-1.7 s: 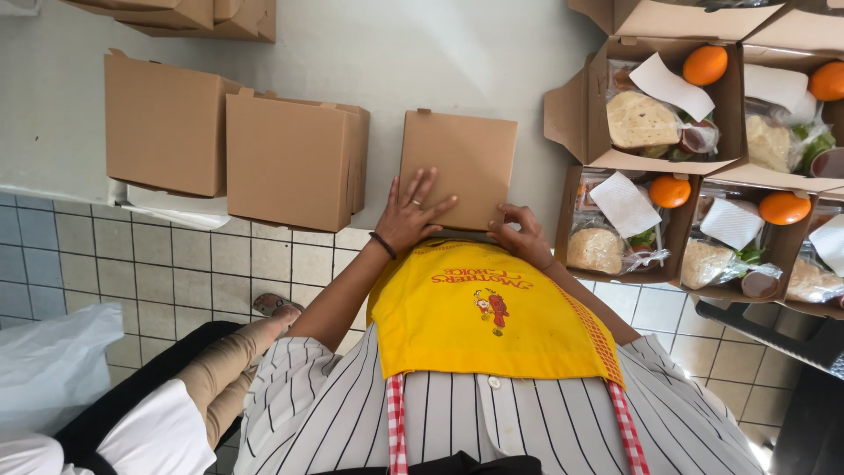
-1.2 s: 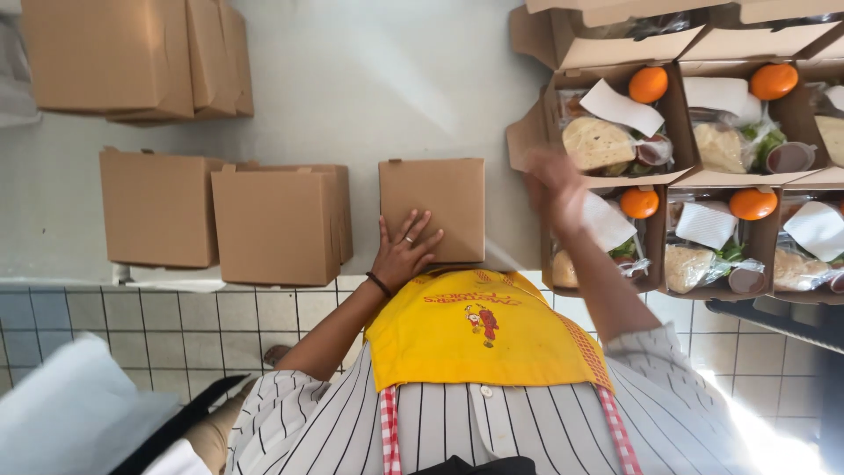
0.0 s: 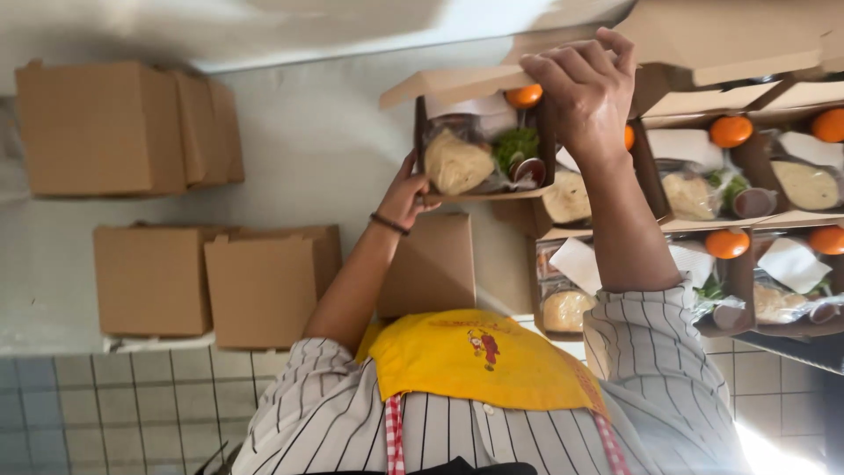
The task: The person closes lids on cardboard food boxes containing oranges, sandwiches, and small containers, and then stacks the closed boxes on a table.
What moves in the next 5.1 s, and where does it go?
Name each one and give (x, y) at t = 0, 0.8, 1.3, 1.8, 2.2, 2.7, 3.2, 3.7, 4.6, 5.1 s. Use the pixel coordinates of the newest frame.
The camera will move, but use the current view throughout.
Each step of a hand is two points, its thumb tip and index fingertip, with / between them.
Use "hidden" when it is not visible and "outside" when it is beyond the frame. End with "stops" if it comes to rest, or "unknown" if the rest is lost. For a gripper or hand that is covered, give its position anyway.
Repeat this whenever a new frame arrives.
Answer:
cardboard food box: (429, 264) (429, 264) hidden hidden hidden hidden hidden hidden (407, 227) (326, 151)
cardboard food box: (485, 142) (413, 279) (411, 274) (409, 269) (402, 274) (402, 275) (408, 261) (415, 259) (371, 172) (278, 113)
left hand: (425, 185)/(423, 148) (346, 301)/(348, 281) (378, 301)/(350, 272) (372, 291)/(351, 267) (357, 292)/(350, 268) (351, 326)/(364, 291) (386, 325)/(390, 299) (387, 327)/(392, 300) (351, 211)/(380, 213) (279, 157)/(300, 163)
right hand: (539, 62)/(529, 57) (489, 317)/(458, 246) (458, 295)/(466, 253) (461, 268)/(469, 235) (461, 269)/(451, 249) (451, 333)/(453, 295) (456, 314)/(455, 295) (464, 306)/(465, 300) (407, 205)/(433, 183) (520, 222)/(521, 192)

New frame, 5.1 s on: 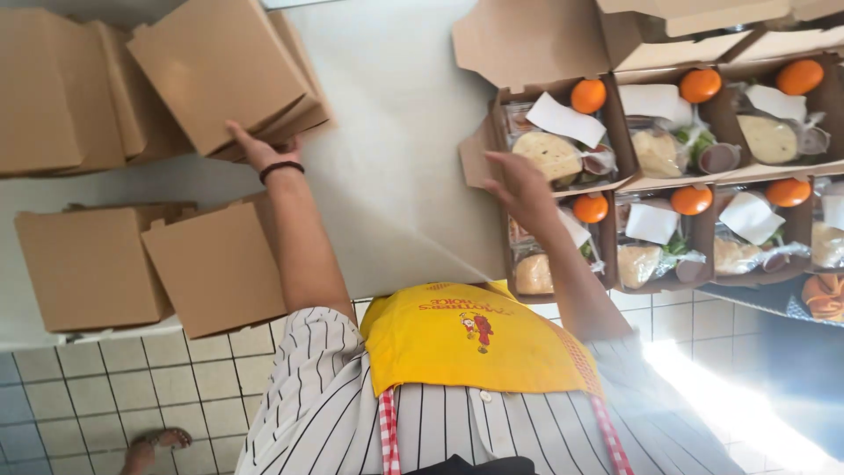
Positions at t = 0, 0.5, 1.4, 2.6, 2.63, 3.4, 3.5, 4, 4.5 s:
cardboard food box: (222, 73) (235, 128) stops
cardboard food box: (561, 139) (559, 134) (398, 254) (398, 242) (398, 244) (400, 239) (397, 235) (399, 226) (398, 226)
left hand: (226, 124)/(254, 130) (508, 71)/(502, 76) (302, 228)/(291, 224) (362, 275)/(337, 247) (361, 275)/(337, 248) (380, 316)/(360, 275) (383, 307)/(367, 275) (376, 298)/(374, 278) (372, 297)/(377, 279)
right hand: (487, 185)/(487, 153) (568, 195)/(568, 189) (429, 182)/(445, 157) (430, 258)/(419, 236) (430, 259)/(418, 237) (441, 304)/(433, 270) (434, 294)/(425, 269) (443, 280)/(447, 276) (454, 282)/(446, 281)

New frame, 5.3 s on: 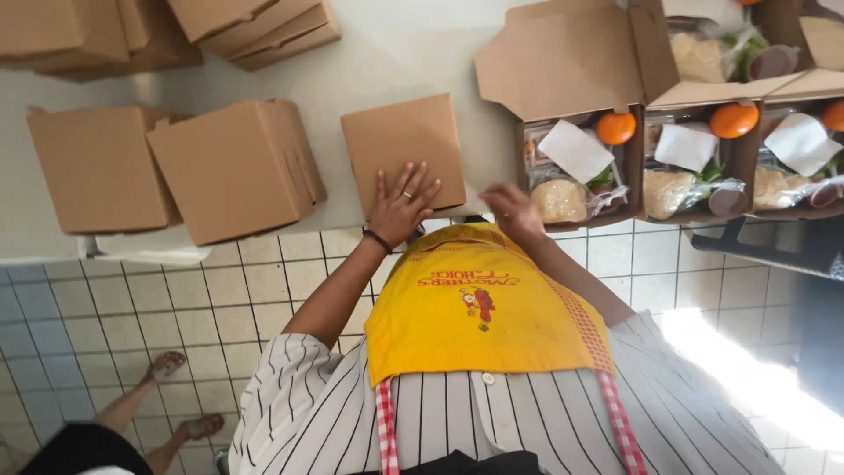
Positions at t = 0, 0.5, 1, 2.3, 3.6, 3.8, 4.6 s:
cardboard food box: (404, 156) (418, 177) stops
cardboard food box: (580, 168) (576, 172) (534, 166) (393, 162) (393, 160) (396, 159) (386, 162)
left hand: (433, 207)/(442, 182) (528, 104)/(515, 112) (463, 124)/(470, 128) (367, 210)/(327, 169) (355, 192)/(324, 163) (357, 194)/(319, 157) (339, 204)/(322, 173)
right hand: (488, 199)/(482, 200) (609, 207)/(610, 225) (571, 212)/(569, 210) (436, 203)/(438, 143) (436, 171)/(436, 130) (436, 165)/(433, 126) (453, 204)/(445, 168)

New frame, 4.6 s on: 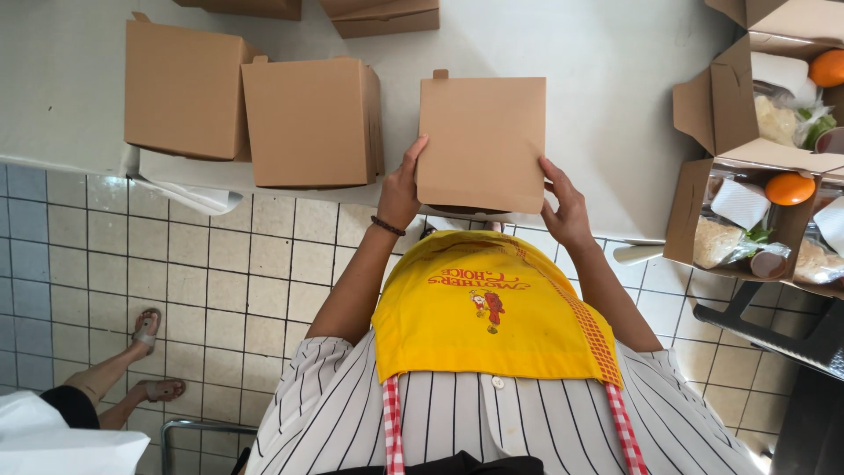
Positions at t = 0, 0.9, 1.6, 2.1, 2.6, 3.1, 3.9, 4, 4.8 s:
cardboard food box: (806, 2) (806, 2) (806, 2) (806, 2) (806, 2) outside (626, 210) (619, 217) (611, 209)
left hand: (425, 172)/(425, 135) (445, 189)/(438, 146) (442, 208)/(451, 176) (463, 195)/(474, 167) (723, 56)/(723, 40) (773, 2)/(741, 11) (577, 249)/(554, 213) (573, 257)/(550, 221) (567, 249)/(557, 212)
right hand: (536, 197)/(542, 159) (519, 213)/(531, 173) (515, 210)/(515, 185) (522, 210)/(522, 186) outside outside (772, 157)/(760, 157) (755, 174)/(743, 174) (666, 256)/(687, 198)

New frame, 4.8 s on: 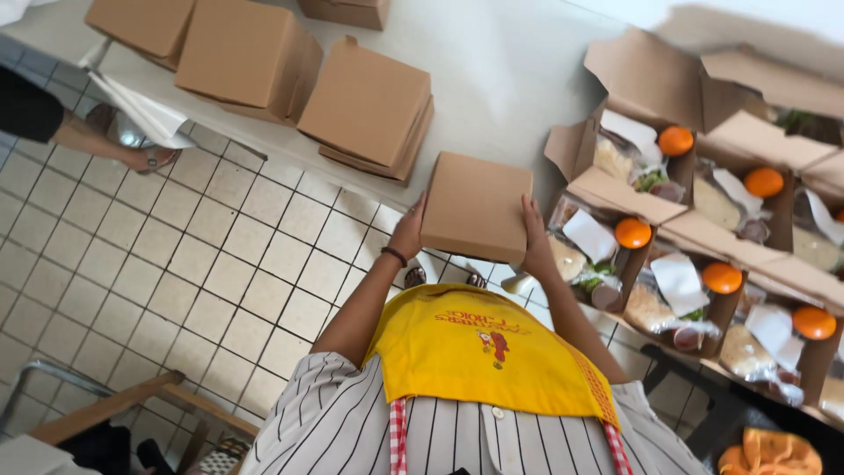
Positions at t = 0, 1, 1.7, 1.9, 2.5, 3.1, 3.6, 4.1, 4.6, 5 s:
cardboard food box: (477, 206) (479, 187) (478, 188) (480, 193) (479, 185) (476, 180) (464, 223) stops
cardboard food box: (642, 158) (642, 158) (642, 158) (642, 158) (642, 158) (642, 158) (629, 162) (514, 163) (502, 167) (496, 166)
left hand: (430, 229)/(426, 189) (448, 202)/(432, 164) (437, 199)/(428, 163) (432, 207)/(438, 172) (442, 226)/(455, 197) (511, 184)/(511, 151) (609, 100)/(597, 89) (477, 93)/(478, 90) (445, 79)/(443, 53) (418, 190)/(441, 142)
right hand: (501, 245)/(523, 194) (508, 205)/(522, 167) (507, 211)/(519, 173) (511, 225)/(519, 175) (503, 234)/(501, 207) (589, 202)/(612, 177) (655, 203)/(655, 211) (534, 225)/(530, 210) (590, 99)/(666, 57) (528, 204)/(545, 151)

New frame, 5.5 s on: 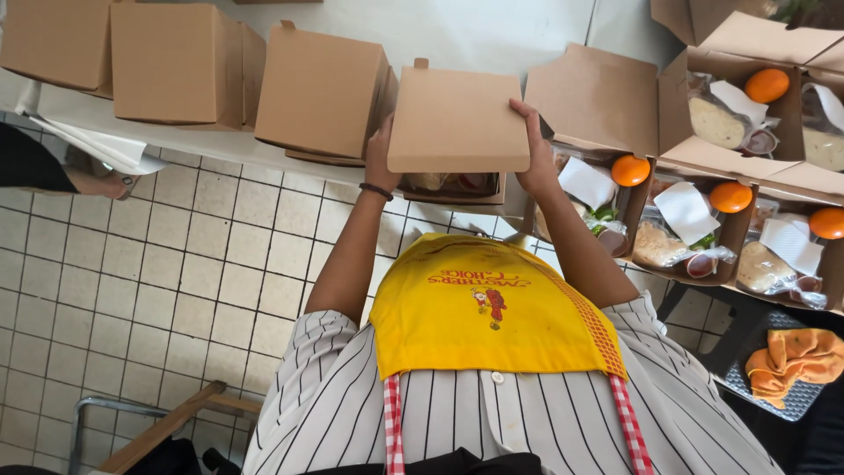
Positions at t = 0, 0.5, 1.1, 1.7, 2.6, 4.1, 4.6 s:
cardboard food box: (459, 121) (453, 128) (450, 130) (451, 119) (471, 127) (442, 133) (442, 133)
cardboard food box: (591, 198) (591, 198) (591, 198) (591, 198) (591, 198) (561, 162) (440, 125)
left hand: (409, 135)/(404, 110) (411, 130)/(395, 83) (422, 198)/(414, 141) (418, 185)/(421, 154) (421, 198)/(433, 170) (527, 75)/(513, 87) (325, 22)/(324, 12)
right hand: (504, 143)/(513, 93) (493, 157)/(504, 113) (486, 186)/(486, 155) (487, 186)/(495, 178) (524, 198)/(520, 191) (582, 230)/(576, 227) (515, 76)/(535, 38)

